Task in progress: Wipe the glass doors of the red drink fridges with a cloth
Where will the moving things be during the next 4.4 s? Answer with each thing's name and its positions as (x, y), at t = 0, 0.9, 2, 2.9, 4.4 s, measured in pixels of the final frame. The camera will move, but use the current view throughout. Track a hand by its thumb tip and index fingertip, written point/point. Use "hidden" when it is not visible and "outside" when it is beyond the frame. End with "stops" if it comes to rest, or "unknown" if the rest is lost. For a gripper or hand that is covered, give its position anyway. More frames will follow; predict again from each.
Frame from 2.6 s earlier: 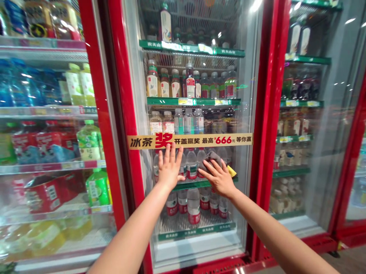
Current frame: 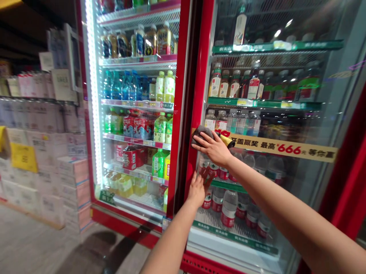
grey and yellow cleaning cloth: (209, 139) (218, 155) (253, 167) (295, 178) outside
left hand: (208, 192)/(213, 176) (204, 199)/(210, 184) (206, 196)/(211, 178) (244, 190)/(253, 167) (244, 187)/(253, 166)
right hand: (203, 155)/(191, 150) (209, 165)/(198, 158) (241, 178)/(232, 167) (280, 181)/(278, 166) (348, 131)/(342, 116)

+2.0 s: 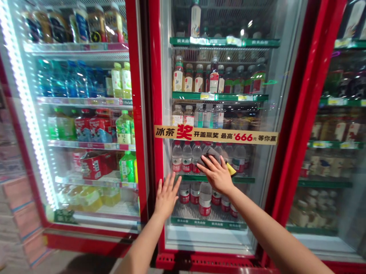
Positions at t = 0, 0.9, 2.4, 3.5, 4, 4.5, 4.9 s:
grey and yellow cleaning cloth: (217, 161) (252, 165) (294, 114) (279, 181) (276, 194) (263, 167) (259, 171)
left hand: (178, 196)/(181, 177) (213, 183)/(218, 160) stops
right hand: (208, 173)/(199, 163) (241, 170)/(239, 156) (284, 120)/(279, 108) (271, 186)/(264, 174) (270, 200)/(267, 187) (253, 171)/(258, 158) (249, 176)/(253, 164)

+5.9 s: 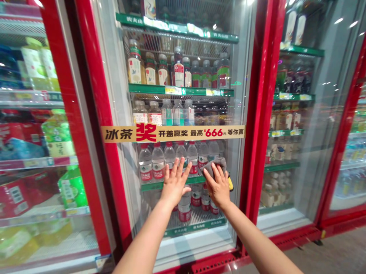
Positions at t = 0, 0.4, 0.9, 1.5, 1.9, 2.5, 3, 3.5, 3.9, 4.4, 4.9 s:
grey and yellow cleaning cloth: (217, 172) (221, 171) (211, 172) (198, 181) (194, 171) (174, 181) (160, 182) (151, 183) (150, 191) (127, 196) (116, 194)
left hand: (190, 191)/(191, 164) (189, 191)/(191, 166) (186, 198)/(189, 175) (171, 204)/(173, 179) (167, 208)/(167, 182) (148, 211)/(151, 189) (139, 213)/(135, 193) (167, 189)/(166, 174) (169, 195)/(172, 181) (148, 199)/(145, 185) (135, 194)/(126, 182)
right hand: (212, 182)/(205, 172) (216, 177)/(212, 164) (206, 180)/(199, 167) (195, 193)/(182, 184) (188, 185)/(176, 173) (172, 193)/(154, 185) (151, 195)/(148, 177) (179, 198)/(172, 188) (182, 201)/(170, 191) stops

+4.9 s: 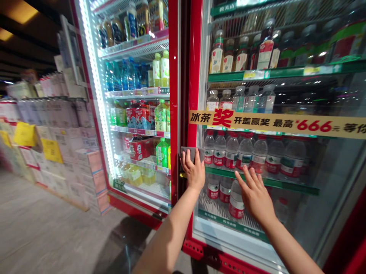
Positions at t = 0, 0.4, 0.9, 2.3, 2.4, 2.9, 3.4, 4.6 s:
grey and yellow cleaning cloth: (190, 159) (191, 163) (200, 169) (216, 193) (217, 184) (230, 199) (247, 199) (278, 210)
left hand: (201, 164)/(197, 152) (200, 168)/(198, 155) (211, 176)/(209, 162) (229, 200)/(244, 198) (228, 192)/(240, 184) (242, 205)/(260, 204) (261, 209)/(281, 209) (299, 226)/(313, 225)
right hand: (246, 187)/(237, 174) (245, 187)/(238, 174) (250, 191)/(240, 176) (274, 215)/(270, 195) (278, 216)/(273, 195) (286, 223)/(283, 200) (301, 229)/(290, 203) (343, 245)/(347, 218)

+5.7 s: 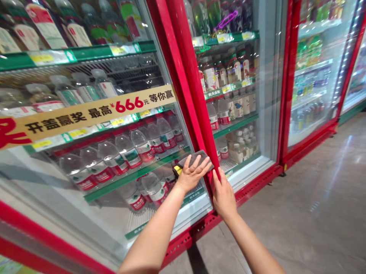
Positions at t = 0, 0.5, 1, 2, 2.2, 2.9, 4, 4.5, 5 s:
grey and yellow cleaning cloth: (193, 165) (190, 180) (187, 190) (163, 197) (151, 211) (148, 218) (87, 249) (66, 263) (58, 258)
left hand: (200, 171)/(212, 166) (197, 185)/(206, 179) (198, 191)/(206, 184) (173, 200)/(180, 189) (165, 207)/(169, 194) (158, 217)/(165, 206) (115, 240)/(101, 228) (88, 254)/(60, 252) (82, 242)/(47, 248)
right hand: (218, 189)/(213, 169) (217, 192)/(209, 174) (209, 190)/(200, 179) (190, 196)/(177, 183) (190, 196)/(176, 183) (176, 204)/(157, 197) (166, 213)/(145, 210) (163, 216)/(143, 213) (161, 216)/(149, 207)

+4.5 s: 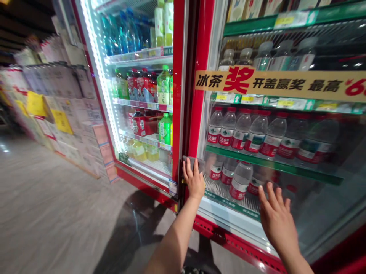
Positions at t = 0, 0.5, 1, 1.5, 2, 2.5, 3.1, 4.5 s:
grey and yellow cleaning cloth: (193, 168) (194, 162) (194, 177) (196, 181) (203, 181) (215, 183) (233, 187) (273, 216)
left hand: (199, 173)/(196, 160) (203, 164)/(194, 153) (201, 178)/(196, 167) (202, 179)/(195, 169) (211, 183)/(207, 171) (223, 187)/(222, 173) (245, 193)/(249, 180) (286, 225)/(310, 229)
right hand: (265, 205)/(261, 189) (255, 201)/(260, 187) (260, 202)/(261, 190) (268, 215)/(267, 204) (279, 225)/(270, 213) (290, 225)/(280, 210) (305, 229)/(296, 212) (341, 258)/(324, 243)

